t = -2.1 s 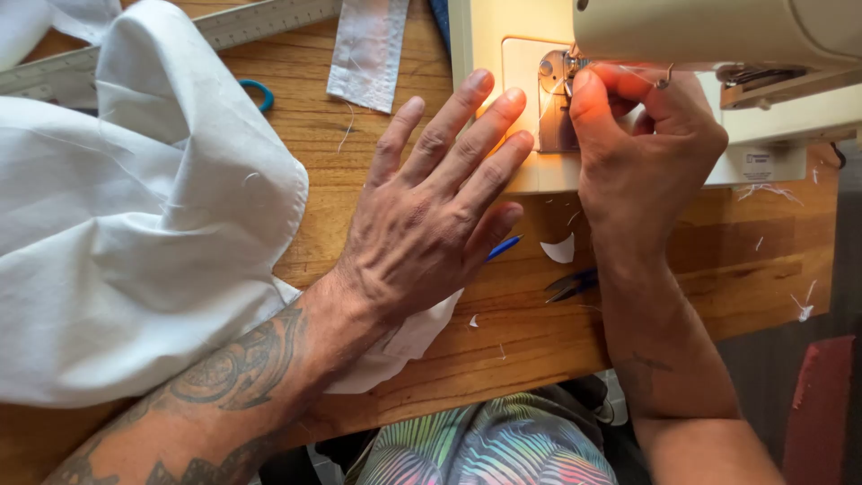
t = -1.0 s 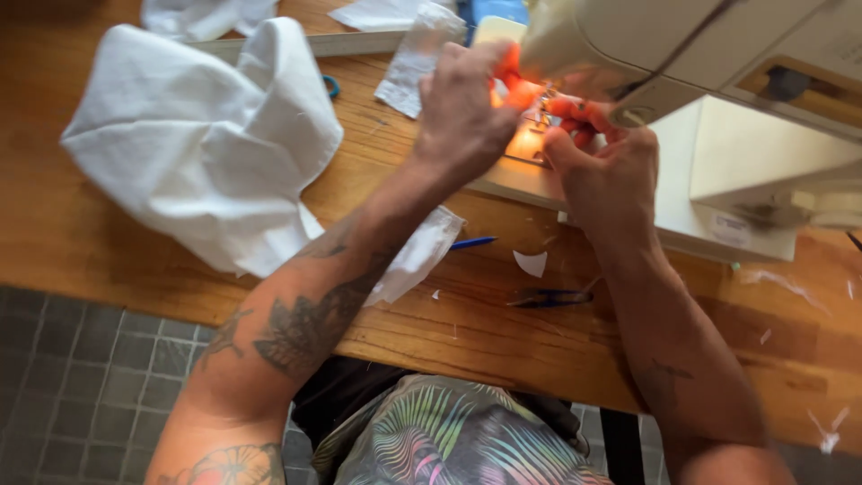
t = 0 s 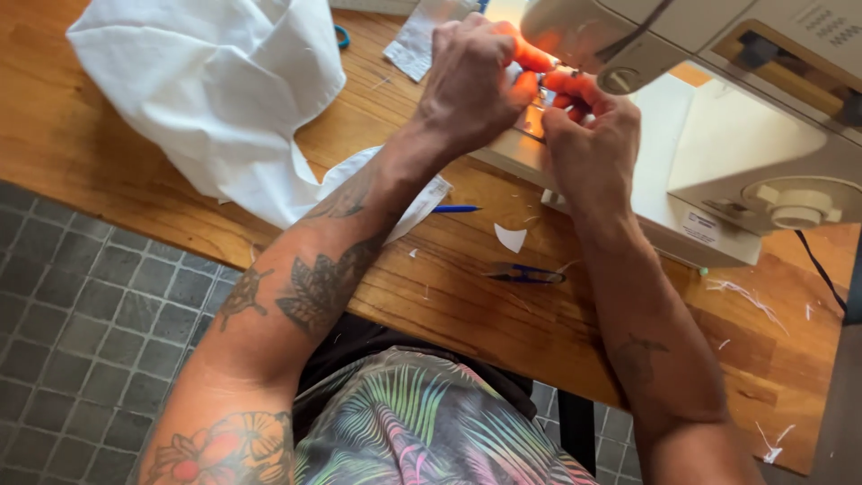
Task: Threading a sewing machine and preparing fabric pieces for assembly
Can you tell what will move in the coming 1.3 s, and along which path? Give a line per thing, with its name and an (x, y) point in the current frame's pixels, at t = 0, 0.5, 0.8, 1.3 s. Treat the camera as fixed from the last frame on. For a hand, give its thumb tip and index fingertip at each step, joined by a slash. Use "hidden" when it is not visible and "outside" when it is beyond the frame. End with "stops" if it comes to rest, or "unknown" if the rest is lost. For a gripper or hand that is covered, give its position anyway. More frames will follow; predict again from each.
left hand: (541, 76)/(553, 68) (536, 81)/(549, 73) (537, 77)/(543, 84) (524, 79)/(494, 81)
right hand: (553, 117)/(543, 85) (554, 116)/(541, 89) (555, 117)/(541, 94) (558, 115)/(557, 122)

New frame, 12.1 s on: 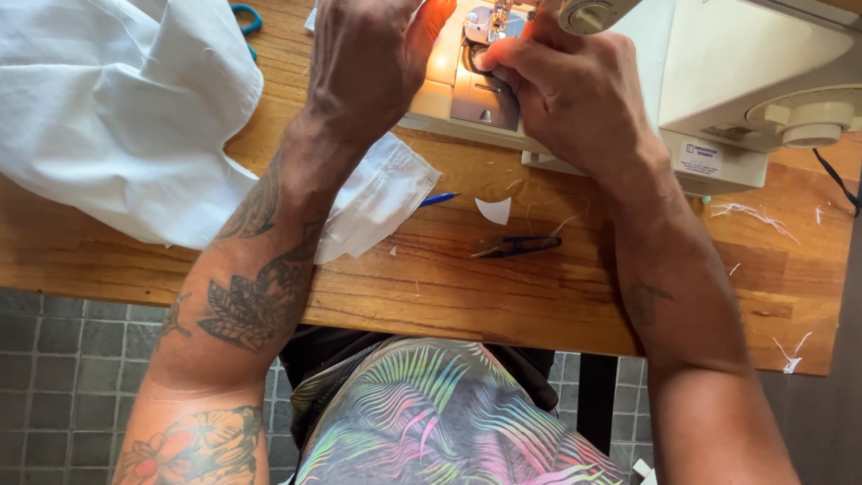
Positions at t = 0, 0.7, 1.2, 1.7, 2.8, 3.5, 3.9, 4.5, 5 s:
small bobbin of white thread: hidden hidden hidden hidden hidden (482, 51) (506, 108) (424, 182) (457, 245)
black bobbin case: (482, 59) (482, 59) hidden hidden (504, 51) (487, 78) (495, 131) (499, 207) (610, 240)
left hand: outside/(409, 21) (484, 44)/(476, 49) (490, 47)/(475, 60) (494, 64)/(483, 42) (505, 48)/(492, 37) (490, 54)/(482, 46) (510, 101)/(504, 98) (422, 177)/(417, 166) (454, 251)/(445, 231)
right hand: (495, 62)/(484, 60) (544, 53)/(506, 60) (548, 64)/(512, 80) (549, 65)/(497, 57) (481, 52)/(488, 47) (476, 103)/(500, 74) (460, 143)/(497, 126) (493, 217)/(502, 182) (617, 226)/(637, 207)

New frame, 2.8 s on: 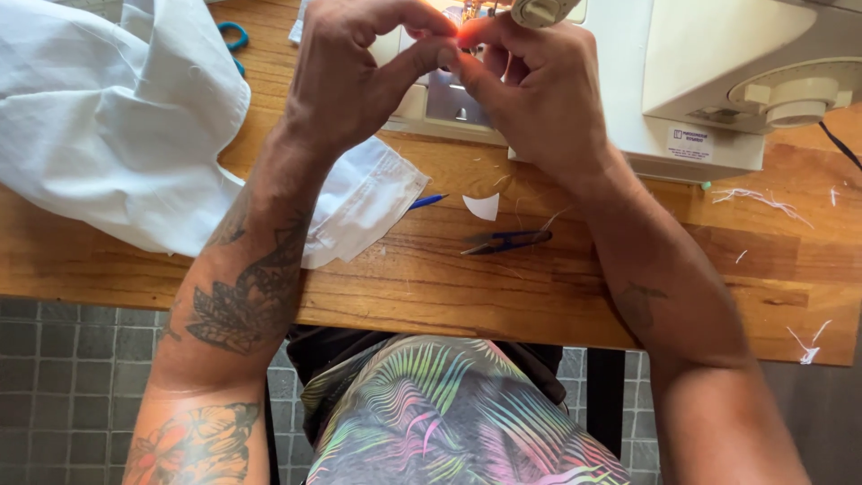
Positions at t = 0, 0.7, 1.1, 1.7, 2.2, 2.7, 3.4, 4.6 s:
small bobbin of white thread: hidden (442, 53) (465, 107) (398, 184) (432, 244) (464, 305) (467, 315) (470, 326)
black bobbin case: (465, 51) (444, 79) (453, 131) (475, 205) (596, 232) (599, 239) stops
left hand: (465, 48)/(453, 39) (449, 55)/(440, 48) (467, 100)/(463, 97) (395, 179)/(390, 169) (430, 250)/(418, 230) (463, 316)/(459, 292) (469, 316)/(464, 276) (456, 333)/(470, 332)
right hand: (447, 54)/(455, 48) (444, 104)/(464, 73) (429, 144)/(463, 125) (473, 215)/(479, 180) (604, 218)/(622, 198) (473, 323)/(472, 295) (507, 307)/(508, 301) (581, 318)/(570, 313)

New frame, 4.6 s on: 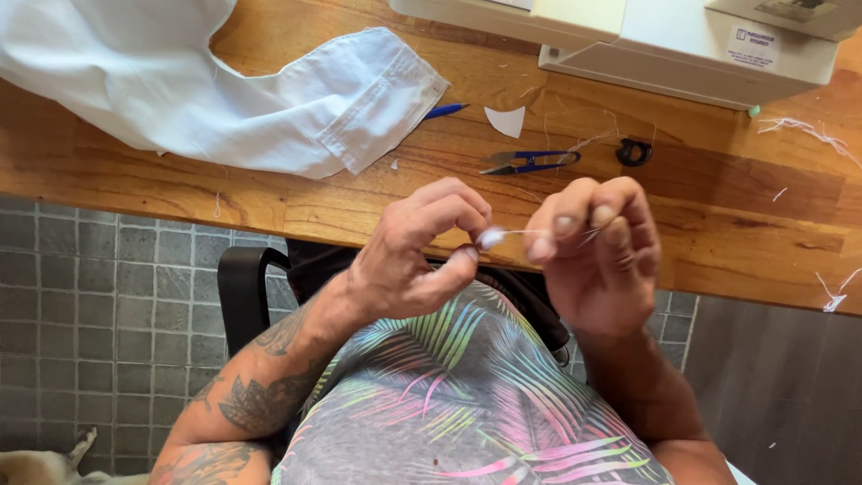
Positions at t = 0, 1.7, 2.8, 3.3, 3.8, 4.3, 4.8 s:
small bobbin of white thread: (490, 237) (475, 216) (439, 186) (435, 193) (449, 206) (466, 207) (460, 217)
left hand: (474, 245)/(490, 243) (478, 227)/(501, 206) (449, 182)/(442, 185) (438, 189)/(432, 195) (440, 208)/(443, 200) (467, 210)/(465, 205) (462, 221)/(464, 202)

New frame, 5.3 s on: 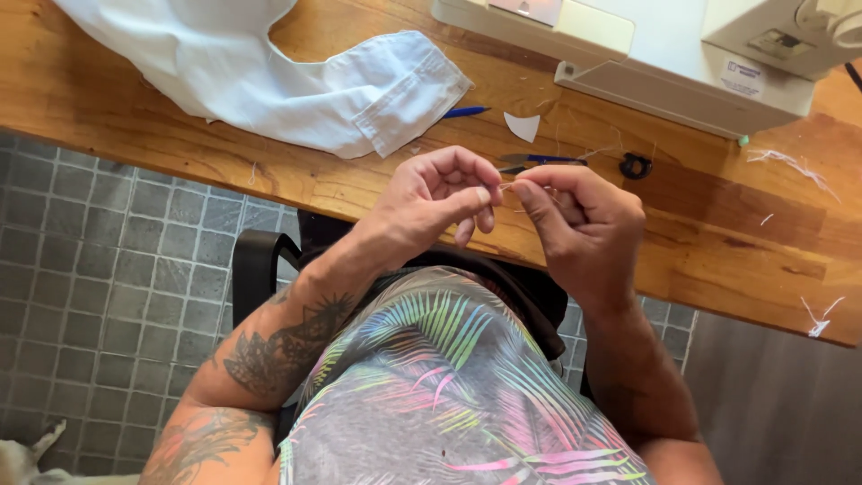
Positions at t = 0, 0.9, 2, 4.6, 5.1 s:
small bobbin of white thread: (482, 197) (468, 174) (522, 247) (424, 150) (462, 152)
left hand: (491, 194)/(500, 174) (468, 176)/(471, 157) (465, 214)/(470, 191) (430, 147)/(444, 123) (458, 153)/(482, 125)
right hand: (519, 184)/(522, 177) (566, 178)/(572, 176) (653, 212)/(658, 207) unknown

